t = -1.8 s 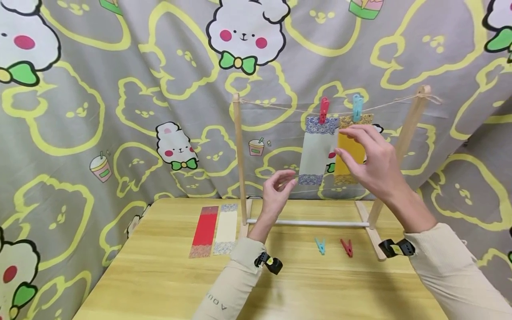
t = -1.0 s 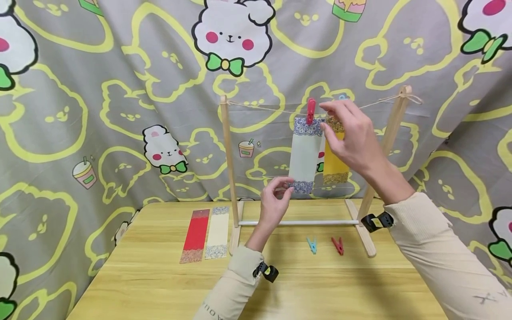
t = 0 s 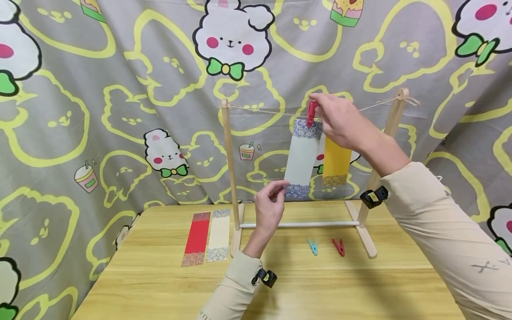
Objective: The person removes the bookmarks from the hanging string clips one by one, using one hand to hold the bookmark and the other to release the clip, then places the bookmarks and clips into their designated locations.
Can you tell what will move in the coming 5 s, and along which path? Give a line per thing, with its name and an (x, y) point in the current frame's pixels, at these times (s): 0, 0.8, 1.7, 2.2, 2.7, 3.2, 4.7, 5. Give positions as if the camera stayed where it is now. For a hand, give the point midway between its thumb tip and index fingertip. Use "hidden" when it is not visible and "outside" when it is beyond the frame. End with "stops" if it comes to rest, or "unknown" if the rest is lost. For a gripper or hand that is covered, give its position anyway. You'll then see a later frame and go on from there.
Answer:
pale blue bookmark: (302, 158) (302, 158) (303, 161) (301, 166) (296, 166) (282, 166) (260, 172) (258, 173)
red clothespin: (311, 113) (311, 114) (312, 117) (313, 114) (314, 107) (318, 102) (320, 111) (325, 115)
left hand: (288, 186) (288, 187) (289, 189) (287, 193) (281, 194) (270, 193) (252, 201) (248, 203)
right hand: (315, 100) (313, 98) (313, 106) (315, 104) (318, 96) (322, 91) (329, 103) (336, 108)

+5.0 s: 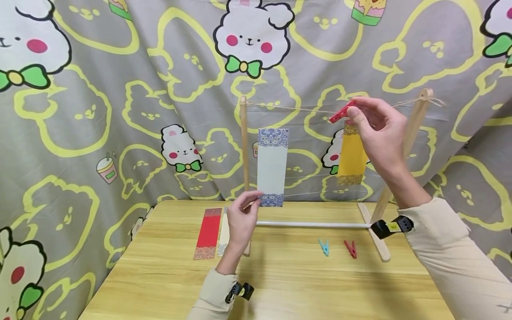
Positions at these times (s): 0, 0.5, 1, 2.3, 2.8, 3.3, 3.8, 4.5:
pale blue bookmark: (272, 168) (263, 170) (260, 171) (226, 175) (217, 175) (209, 174) (195, 173) (186, 178)
red clothespin: (342, 112) (353, 118) (363, 130) (363, 164) (365, 176) (370, 182) (373, 188) (368, 191)
left hand: (260, 198) (257, 200) (250, 201) (219, 206) (211, 207) (203, 206) (190, 206) (178, 208)
right hand: (353, 105) (366, 111) (378, 124) (378, 163) (382, 175) (385, 180) (388, 187) (382, 189)

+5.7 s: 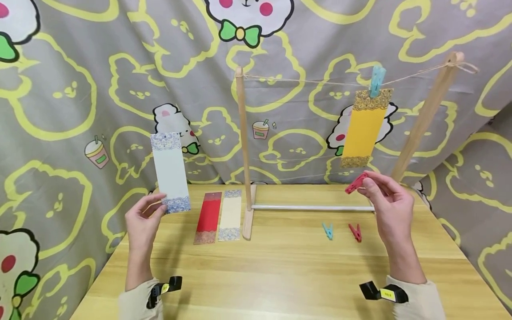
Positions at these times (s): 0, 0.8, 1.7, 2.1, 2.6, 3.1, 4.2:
pale blue bookmark: (170, 172) (171, 181) (175, 189) (177, 193) (179, 197) (180, 202) (182, 209)
red clothespin: (357, 183) (346, 189) (333, 197) (331, 200) (327, 203) (323, 207) (313, 217)
left hand: (162, 202) (162, 208) (163, 215) (165, 217) (165, 219) (166, 225) (168, 229)
right hand: (369, 179) (356, 185) (340, 191) (337, 194) (334, 196) (329, 201) (316, 208)

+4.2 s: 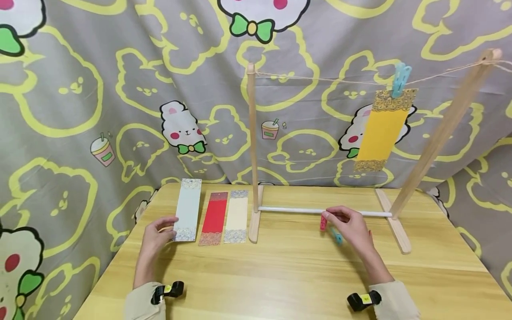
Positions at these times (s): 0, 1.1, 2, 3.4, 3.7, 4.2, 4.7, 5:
pale blue bookmark: (188, 210) (184, 216) (167, 225) (186, 231) stops
red clothespin: (324, 222) (320, 230) (319, 233) stops
left hand: (174, 230) (179, 234) (175, 231) (179, 226) (182, 224) (187, 218) (196, 214) (201, 212)
right hand: (326, 212) (320, 223) (319, 227) (334, 210) (335, 210) (340, 210) (346, 212) (347, 209)

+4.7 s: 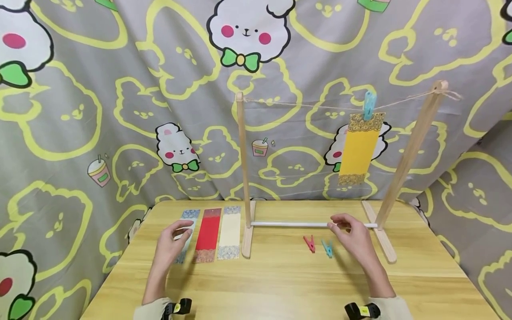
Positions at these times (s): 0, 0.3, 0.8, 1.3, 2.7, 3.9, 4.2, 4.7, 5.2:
left hand: (190, 228) (194, 226) (199, 223) (206, 220) (245, 210) (284, 203) (291, 202) (305, 195) (315, 189)
right hand: (332, 222) (333, 219) (338, 215) (342, 213) (355, 199) (380, 169) (383, 157) (385, 136) (386, 115)

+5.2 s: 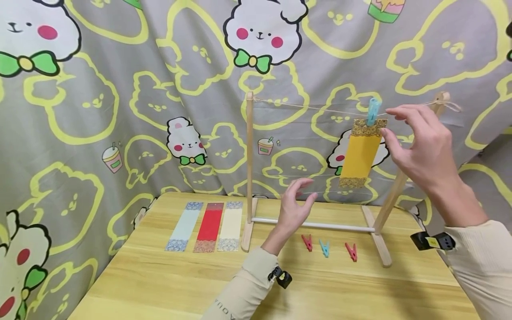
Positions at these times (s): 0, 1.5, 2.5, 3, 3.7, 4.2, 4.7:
yellow bookmark: (361, 156) (361, 156) (362, 160) (362, 160) (357, 162) (352, 160) (344, 161)
light blue clothespin: (373, 112) (373, 112) (372, 111) (373, 111) (371, 112) (368, 113) (378, 98)
left hand: (317, 188) (347, 184) (349, 188) (347, 188) (342, 187) (335, 186) (327, 187)
right hand: (388, 121) (376, 101) (378, 97) (375, 91) (372, 98) (369, 98) (387, 77)

